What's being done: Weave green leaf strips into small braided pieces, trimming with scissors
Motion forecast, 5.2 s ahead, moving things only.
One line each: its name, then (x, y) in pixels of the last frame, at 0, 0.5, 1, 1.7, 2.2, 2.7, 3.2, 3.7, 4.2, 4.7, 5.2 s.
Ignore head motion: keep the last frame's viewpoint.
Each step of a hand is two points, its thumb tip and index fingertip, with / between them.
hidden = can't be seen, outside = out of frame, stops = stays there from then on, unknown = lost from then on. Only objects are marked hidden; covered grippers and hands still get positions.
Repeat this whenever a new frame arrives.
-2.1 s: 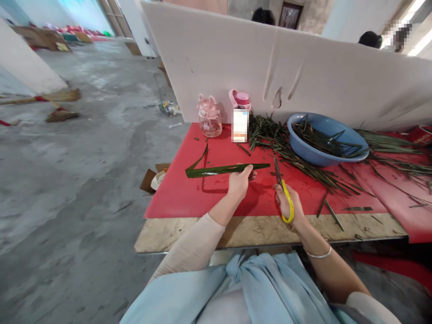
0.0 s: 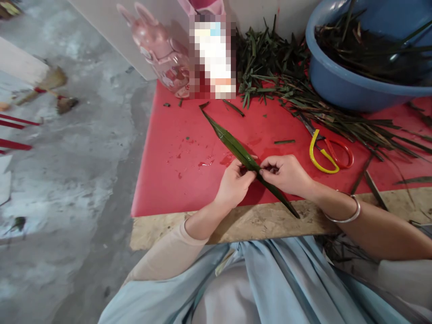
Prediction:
long green leaf: (254, 167) (255, 168) (253, 172) (259, 168) (246, 162) (236, 152) (231, 155) (252, 146) (241, 154) (237, 154) (249, 159)
left hand: (255, 175)/(255, 160) (258, 177)/(258, 163) (258, 179)/(254, 157) (261, 173)/(259, 168) (241, 159)/(238, 156) (202, 137)/(200, 135) (146, 136)/(150, 134) (140, 130)/(123, 128) (244, 146)/(243, 149) (243, 150)/(242, 151) (252, 164)/(251, 153)
right hand: (263, 172)/(261, 174) (260, 174)/(259, 176) (261, 175)/(258, 179) (268, 170)/(266, 173) (263, 172)/(263, 173) (269, 166)/(271, 165) (272, 167)/(276, 163) (273, 159)/(276, 155) (283, 153)/(286, 153) (280, 149)/(280, 143) (256, 163)/(257, 164)

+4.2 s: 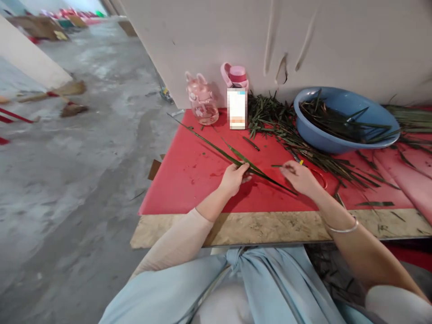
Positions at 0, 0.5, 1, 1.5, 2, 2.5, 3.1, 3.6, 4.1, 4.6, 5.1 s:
long green leaf: (248, 168) (246, 168) (254, 172) (253, 170) (253, 170) (252, 169) (250, 173) (246, 175) (250, 174) (258, 173) (261, 169)
left hand: (252, 163)/(250, 165) (251, 164)/(249, 166) (256, 176)/(255, 169) (255, 173)/(252, 168) (253, 171)/(247, 169) (253, 170)/(250, 167) (195, 145)/(191, 141) (164, 151)/(164, 147) (165, 133)/(153, 130) (250, 175)/(247, 171) (256, 178)/(257, 172)
right hand: (278, 171)/(280, 172) (276, 168)/(276, 164) (259, 176)/(258, 178) (258, 175)/(257, 178) (256, 172)/(255, 177) (255, 172)/(253, 176) (256, 174)/(259, 178) (254, 178)/(259, 180) (254, 175)/(258, 178) (263, 177)/(258, 178) (263, 174)/(258, 172)

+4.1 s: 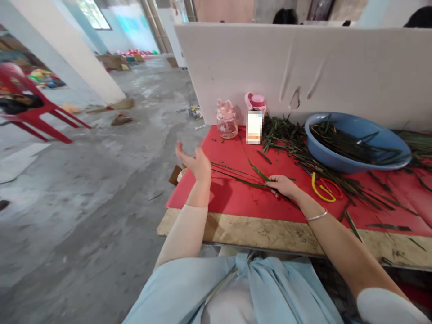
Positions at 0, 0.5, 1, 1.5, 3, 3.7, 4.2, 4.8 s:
long green leaf: (262, 184) (270, 182) (273, 180) (274, 180) (281, 175) (274, 175) (277, 175) (280, 176)
left hand: (201, 144)/(192, 141) (263, 184)/(261, 180) (267, 188)/(268, 182) (266, 192)/(268, 187) (280, 183)/(278, 185) (277, 177)/(276, 177) unknown
right hand: (266, 185)/(269, 188) (274, 187)/(269, 188) (274, 185)/(270, 182) (274, 186)/(270, 183) (281, 174)/(283, 173) (282, 181)/(278, 173) (289, 172)/(284, 166) (285, 175)/(280, 167)

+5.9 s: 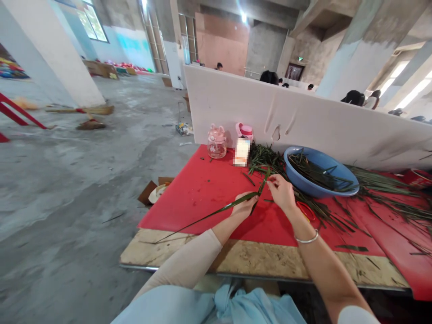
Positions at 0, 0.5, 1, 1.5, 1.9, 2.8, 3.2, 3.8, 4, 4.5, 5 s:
long green leaf: (259, 192) (256, 191) (255, 190) (255, 191) (255, 192) (254, 191) (254, 192) (253, 191) (253, 191) (250, 190) (246, 191)
left hand: (259, 197)/(259, 196) (257, 193)/(257, 194) (255, 192)/(257, 194) (256, 193)/(257, 197) (254, 194)/(256, 198) (255, 196)/(257, 198) (257, 196)/(259, 197) (257, 193)/(257, 196) (256, 191)/(256, 195) (253, 189)/(252, 192) (250, 187)/(249, 191)
right hand: (269, 182)/(268, 182) (260, 194)/(260, 193) (259, 196)/(258, 195) (258, 195)/(258, 195) (259, 195)/(258, 193) (256, 196)/(258, 195) (259, 196)/(258, 192) (258, 198)/(256, 191) (259, 198)/(257, 190) (256, 194)/(256, 193) (255, 198)/(252, 195)

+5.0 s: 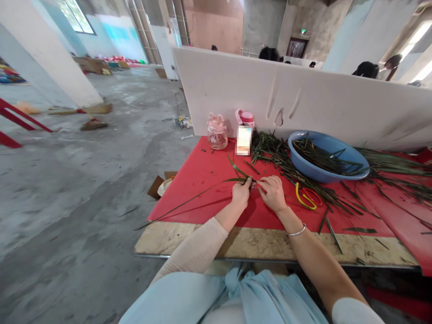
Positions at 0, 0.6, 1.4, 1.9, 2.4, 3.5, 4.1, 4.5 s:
long green leaf: (249, 180) (258, 178) (251, 174) (255, 174) (265, 183) (251, 179) (259, 176) (250, 181)
left hand: (253, 176)/(253, 179) (261, 182)/(261, 183) (254, 178)/(253, 181) (262, 180)/(246, 164) (267, 186)/(268, 183) (254, 179)/(251, 182) (256, 184)/(257, 188) (253, 185)/(254, 186)

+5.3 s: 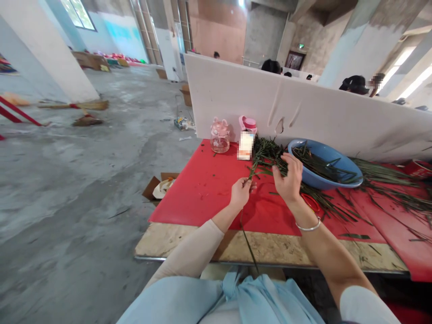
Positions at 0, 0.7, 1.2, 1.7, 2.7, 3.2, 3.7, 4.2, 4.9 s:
long green leaf: (250, 177) (259, 182) (263, 187) (259, 184) (258, 182) (267, 190) (265, 189) (257, 181) (258, 184)
left hand: (252, 179)/(252, 181) (260, 186)/(261, 186) (263, 189)/(264, 191) (258, 184)/(257, 185) (259, 187)/(260, 189) (265, 195)/(268, 193) (264, 194)/(265, 195) (258, 182)/(257, 182) (259, 185)/(259, 184)
right hand: (271, 172)/(273, 166) (258, 193)/(256, 194) (271, 184)/(269, 185) (261, 194)/(260, 193) (271, 183)/(266, 180) (271, 185)/(272, 187) (268, 181)/(269, 184) (255, 191)/(253, 193) (259, 191)/(260, 196)

